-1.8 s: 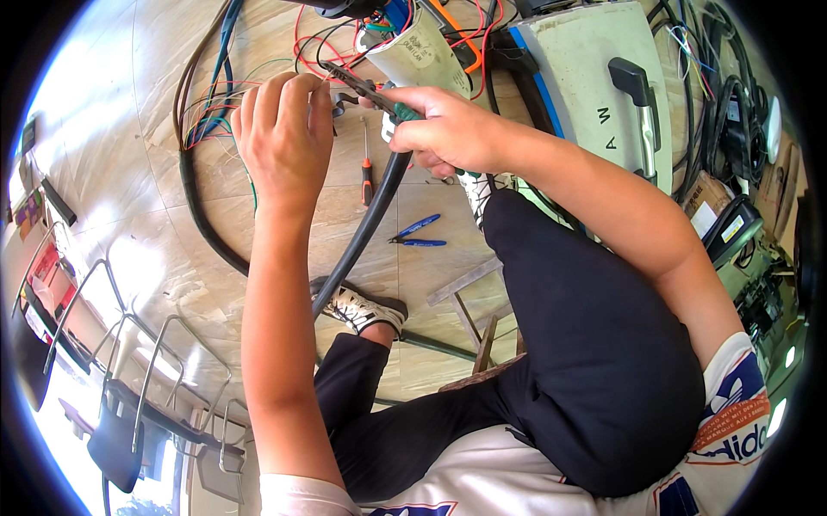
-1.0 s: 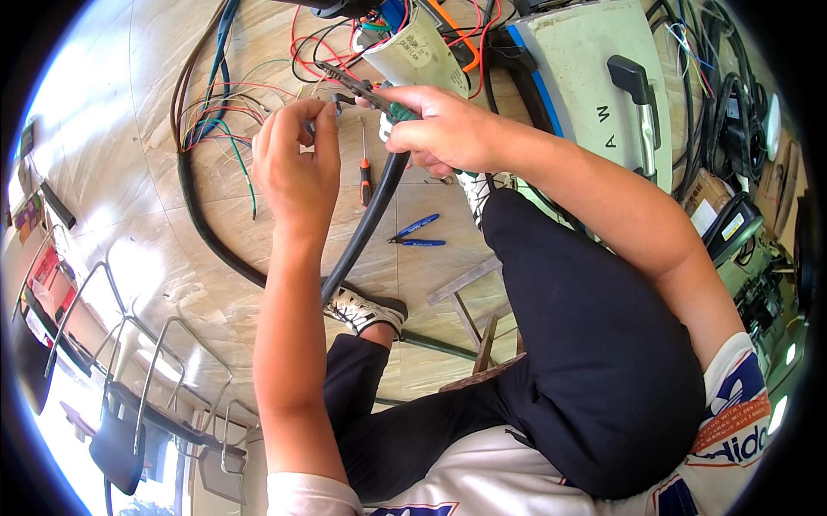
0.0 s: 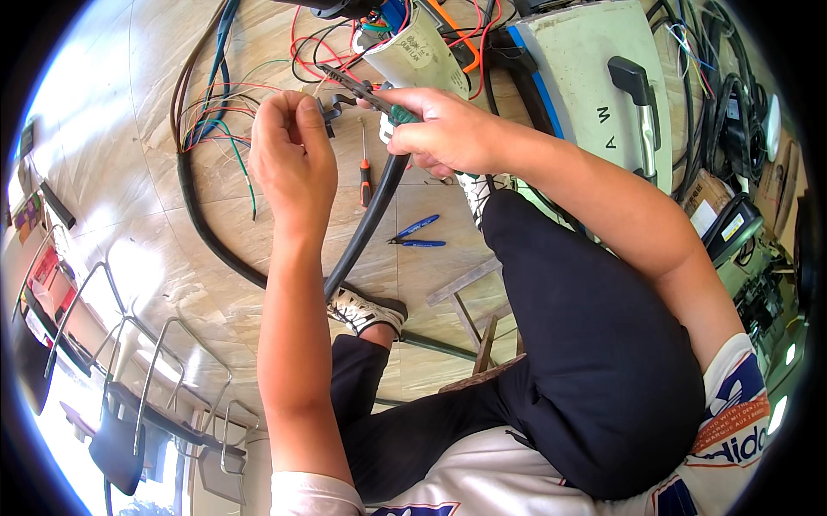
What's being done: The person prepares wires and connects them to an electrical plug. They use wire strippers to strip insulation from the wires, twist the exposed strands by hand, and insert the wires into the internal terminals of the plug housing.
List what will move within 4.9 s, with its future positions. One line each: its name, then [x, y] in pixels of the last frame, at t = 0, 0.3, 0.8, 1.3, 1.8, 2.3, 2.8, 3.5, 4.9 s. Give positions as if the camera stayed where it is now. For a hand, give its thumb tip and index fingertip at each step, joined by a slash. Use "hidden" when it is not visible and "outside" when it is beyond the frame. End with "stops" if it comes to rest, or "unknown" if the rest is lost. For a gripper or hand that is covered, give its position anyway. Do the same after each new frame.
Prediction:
left hand: [308, 100]/[306, 105] [318, 100]/[304, 96] [323, 84]/[321, 76] [326, 77]/[331, 83] [325, 89]/[305, 78] [323, 86]/[322, 79] [323, 84]/[306, 77] [313, 81]/[320, 88] [328, 70]/[329, 84]
right hand: [395, 145]/[364, 109] [395, 144]/[365, 111] [393, 142]/[366, 112] [396, 133]/[373, 78] [393, 148]/[362, 114] [396, 148]/[364, 124] [394, 150]/[368, 108] [404, 128]/[376, 71] [406, 138]/[377, 75]

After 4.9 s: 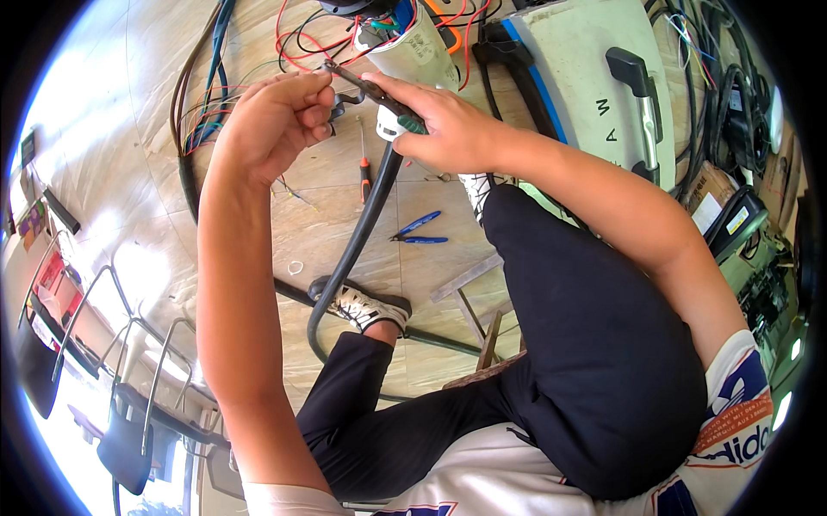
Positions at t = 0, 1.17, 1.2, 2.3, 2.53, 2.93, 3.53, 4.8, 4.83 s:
green-handled wire strippers: [394, 107] [463, 162] [463, 161] [476, 160] stops
thin red and black plug wires: [341, 55] [371, 59] [372, 58] [351, 43] [354, 43] [347, 45] [339, 42] stops
left hand: [323, 70]/[324, 84] [339, 84]/[351, 84] [338, 83]/[352, 82] [350, 54]/[338, 42] [350, 48]/[346, 50] [334, 46]/[335, 51] [321, 43]/[330, 46] [328, 49]/[322, 43] [328, 49]/[323, 44]
right hand: [404, 135]/[373, 73] [480, 176]/[457, 153] [477, 174]/[457, 151] [371, 52]/[360, 39] [370, 54]/[357, 39] [357, 58]/[346, 41] [347, 51]/[346, 41] [346, 43]/[335, 45] [347, 43]/[336, 45]

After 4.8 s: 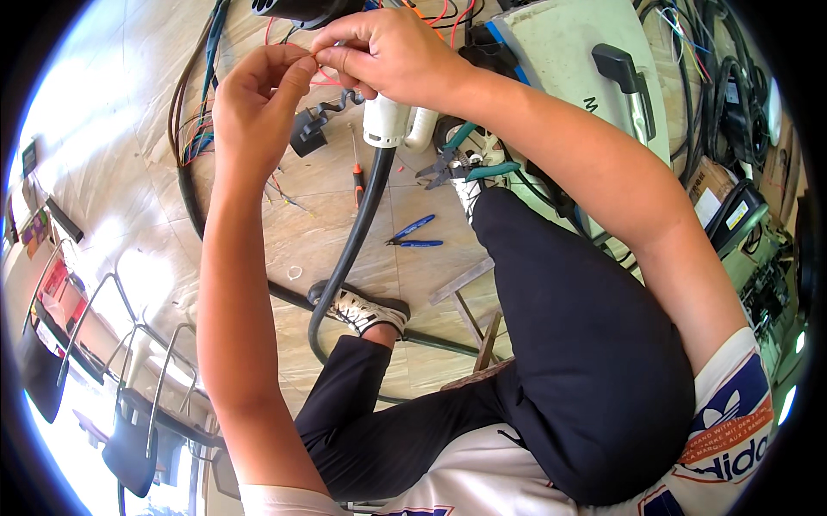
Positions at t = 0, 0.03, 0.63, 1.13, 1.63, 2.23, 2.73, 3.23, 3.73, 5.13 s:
left hand: [311, 63]/[306, 56] [311, 62]/[306, 57] [308, 58]/[303, 60] [303, 58]/[302, 55] [302, 60]/[309, 58] [302, 63]/[311, 59] [308, 56]/[311, 56] [311, 60]/[311, 53] [287, 70]/[293, 70] [277, 67]/[310, 88]

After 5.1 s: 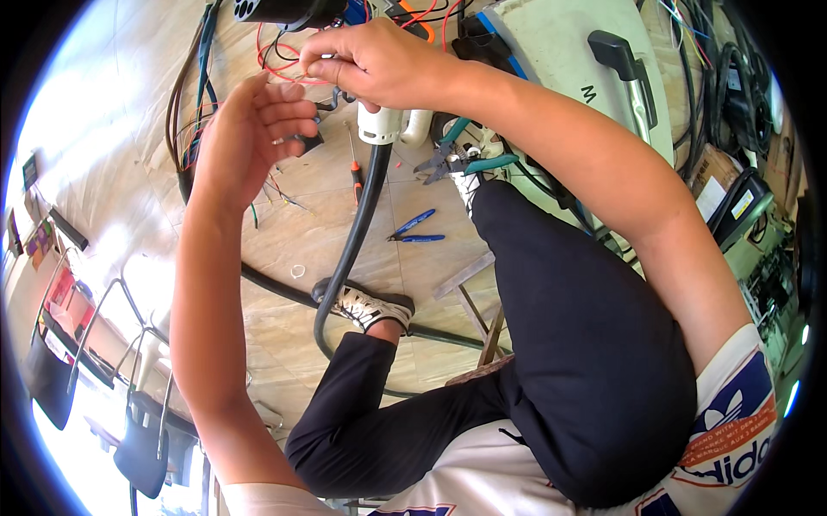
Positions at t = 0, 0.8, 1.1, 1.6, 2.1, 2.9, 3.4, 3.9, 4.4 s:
thin red and black plug wires: [302, 68] [306, 77] [310, 76] [305, 78] [308, 80] [305, 76] [306, 83] stops
left hand: [263, 74]/[298, 92] [307, 86]/[314, 99] [306, 95]/[306, 90] [263, 78]/[302, 100] [301, 85]/[313, 95] [298, 104]/[296, 99] [296, 84]/[313, 97] [306, 91]/[312, 107] [301, 100]/[294, 97]
right hand: [310, 74]/[307, 74] [314, 85]/[309, 76] [316, 87]/[311, 83] [313, 81]/[311, 77] [318, 83]/[309, 74] [313, 85]/[315, 86] [316, 85]/[312, 80] [315, 90]/[323, 91] [312, 85]/[320, 87]

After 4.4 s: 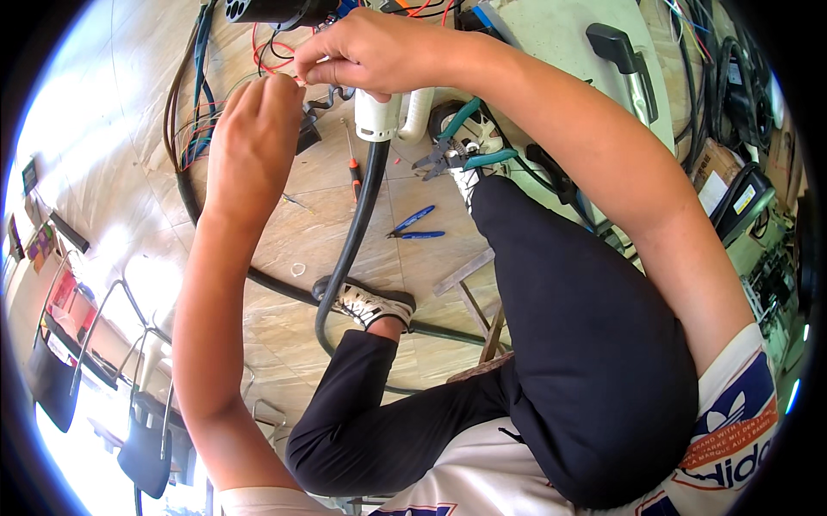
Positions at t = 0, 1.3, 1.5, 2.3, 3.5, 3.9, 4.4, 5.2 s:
green-handled wire strippers: [456, 152] [456, 152] [456, 152] [456, 152] [437, 151] stops
thin red and black plug wires: [300, 79] [299, 76] [302, 70] [310, 52] [342, 44] [347, 43] [345, 42] [340, 36]
left hand: [297, 96]/[289, 94] [304, 102]/[288, 90] [313, 82]/[300, 69] [318, 61]/[312, 60] [321, 56]/[317, 50] [314, 58]/[315, 53] [319, 48]/[316, 56] [317, 44]/[320, 38]
right hand: [308, 80]/[316, 82] [308, 76]/[310, 76] [309, 66]/[306, 69] [328, 62]/[317, 55] [449, 143]/[445, 119] [382, 56]/[373, 38] [378, 44]/[373, 26] [450, 165]/[441, 147]

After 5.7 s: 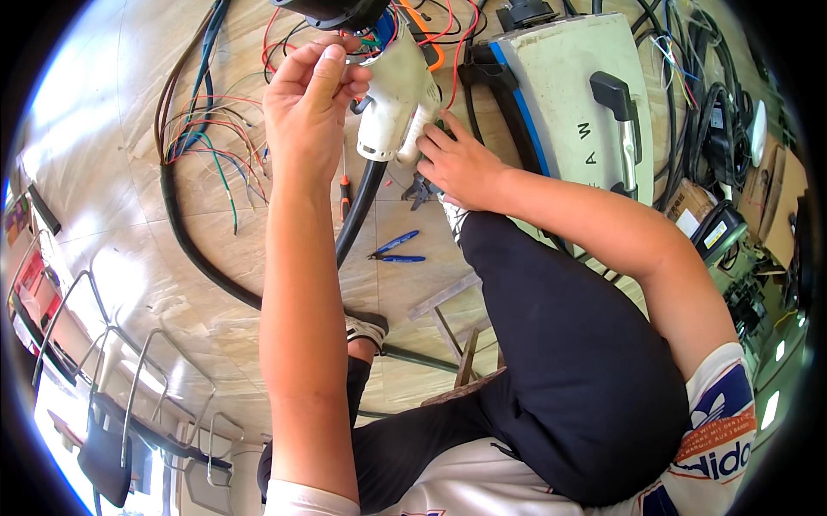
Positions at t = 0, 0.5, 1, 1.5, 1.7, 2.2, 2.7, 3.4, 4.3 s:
green-handled wire strippers: [428, 182] [453, 216] [484, 100] [479, 89] [475, 89] [470, 87] [466, 89] stops
thin red and black plug wires: [364, 54] [357, 42] [397, 42] [437, 39] [436, 38] [437, 41] [436, 47] stops
left hand: [335, 47]/[342, 42] [336, 52]/[339, 46] [380, 55]/[392, 49] [424, 51]/[419, 45] [424, 49]/[419, 44] [425, 49]/[422, 46] [428, 55]/[423, 52] stops
right hand: [444, 186]/[435, 163] [486, 228]/[499, 205] [548, 139]/[471, 107] [498, 145]/[451, 76] [489, 139]/[446, 70] [481, 131]/[438, 71] [479, 129]/[443, 90] [471, 125]/[437, 80] [471, 125]/[435, 75]

